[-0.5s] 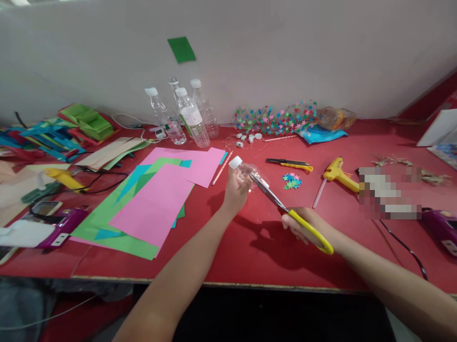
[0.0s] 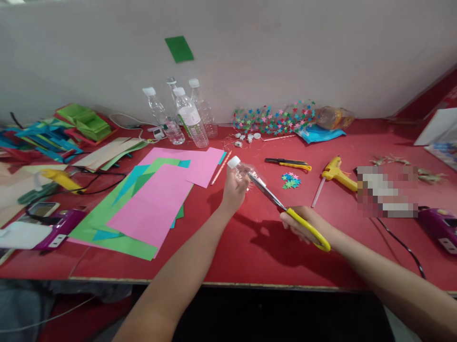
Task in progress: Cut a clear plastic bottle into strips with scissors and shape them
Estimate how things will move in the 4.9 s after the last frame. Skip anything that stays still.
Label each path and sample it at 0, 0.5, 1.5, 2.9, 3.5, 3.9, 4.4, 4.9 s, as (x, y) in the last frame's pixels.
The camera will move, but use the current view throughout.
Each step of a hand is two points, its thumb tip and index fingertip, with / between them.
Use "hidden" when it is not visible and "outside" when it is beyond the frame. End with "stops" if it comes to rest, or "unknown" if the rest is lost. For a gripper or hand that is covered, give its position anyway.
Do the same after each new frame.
clear plastic bottle top with white cap: (245, 174) (244, 173) (247, 176) (246, 174) (246, 175) (236, 170) (244, 173) (247, 175)
right hand: (275, 215)/(289, 228) (273, 216)/(289, 229) (275, 217)/(291, 227) (275, 214)/(291, 228) (275, 214)/(290, 227) (277, 218)/(291, 227) (276, 211)/(296, 219) (277, 212)/(298, 219)

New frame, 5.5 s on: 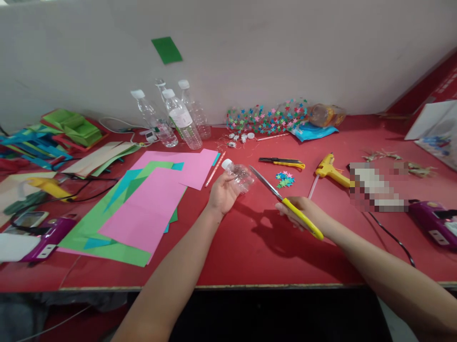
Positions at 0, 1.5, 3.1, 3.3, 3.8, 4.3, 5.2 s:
large yellow-handled scissors: (283, 200) (281, 208) (280, 210) stops
left hand: (234, 175)/(240, 167) (234, 165)/(231, 165) (235, 168)/(232, 166) (234, 168)/(230, 165) (242, 170)/(233, 165) (243, 172)/(237, 166) (246, 177)/(241, 169)
right hand: (273, 207)/(285, 216) (273, 223)/(291, 224) (269, 220)/(285, 226) stops

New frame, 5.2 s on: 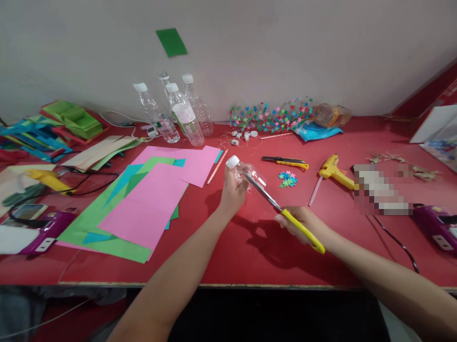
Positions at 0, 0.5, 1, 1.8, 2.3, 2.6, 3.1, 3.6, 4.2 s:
clear plastic bottle top with white cap: (245, 174) (244, 174) (243, 173) (242, 173) (228, 166) (234, 168) (235, 169) (227, 167) (237, 172)
left hand: (250, 176)/(245, 167) (250, 178)/(244, 166) (249, 176)/(239, 163) (247, 175)/(240, 163) (233, 164)/(224, 157) (237, 167)/(235, 161) (236, 168)/(234, 163) (231, 159)/(229, 161) (243, 167)/(239, 165)
right hand: (271, 221)/(287, 229) (273, 218)/(286, 228) (272, 214)/(286, 226) (271, 218)/(288, 225) (273, 215)/(287, 223) (272, 211)/(290, 219) (272, 213)/(293, 219) (275, 221)/(291, 222) (275, 222)/(294, 225)

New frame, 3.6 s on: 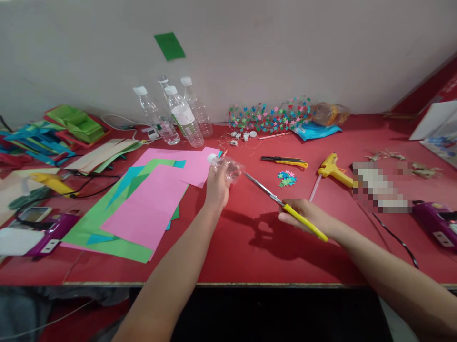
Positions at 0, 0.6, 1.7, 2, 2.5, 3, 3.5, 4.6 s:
clear plastic bottle top with white cap: (226, 167) (236, 173) (235, 172) (236, 172) (237, 172) (240, 173) (239, 173) (245, 177)
left hand: (230, 160)/(228, 161) (241, 167)/(237, 165) (237, 167)/(234, 164) unknown

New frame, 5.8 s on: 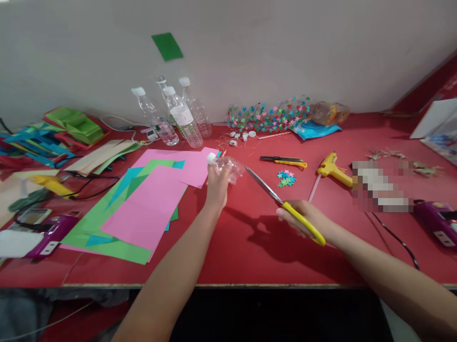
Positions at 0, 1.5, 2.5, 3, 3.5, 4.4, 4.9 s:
clear plastic bottle top with white cap: (226, 167) (266, 193) (252, 185) (252, 186) (252, 184) (229, 173) (226, 170)
large yellow-handled scissors: (283, 204) (286, 198) (270, 186) (266, 192) (266, 192) (275, 195) (276, 200)
left hand: (230, 163)/(225, 159) (263, 186)/(259, 172) (253, 181)/(246, 165) (256, 180)/(248, 159) (256, 181)/(245, 162) (233, 164)/(229, 165) (230, 163)/(228, 163)
right hand: (273, 214)/(285, 223) (281, 204)/(288, 205) (265, 193)/(273, 194) (265, 192)/(268, 193) (262, 192)/(266, 194) (265, 206)/(283, 207) (266, 211)/(285, 215)

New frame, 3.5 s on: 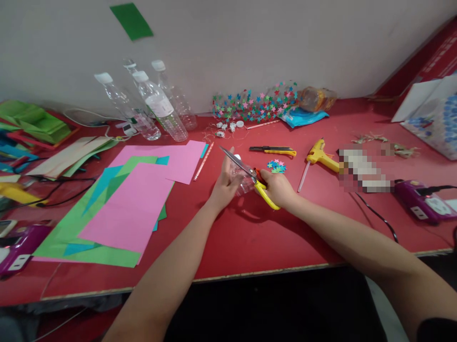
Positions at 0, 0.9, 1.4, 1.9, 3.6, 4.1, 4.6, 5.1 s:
clear plastic bottle top with white cap: (241, 176) (217, 166) (214, 163) hidden (218, 162) (219, 163) (221, 164) (224, 165)
large yellow-handled scissors: (257, 183) (265, 185) (266, 191) stops
left hand: (245, 173)/(233, 154) (220, 156)/(217, 157) (217, 155)/(215, 156) unknown
right hand: (253, 184)/(257, 184) (255, 197)/(273, 196) (256, 202)/(276, 204) (255, 202)/(272, 207) (254, 203)/(271, 207) stops

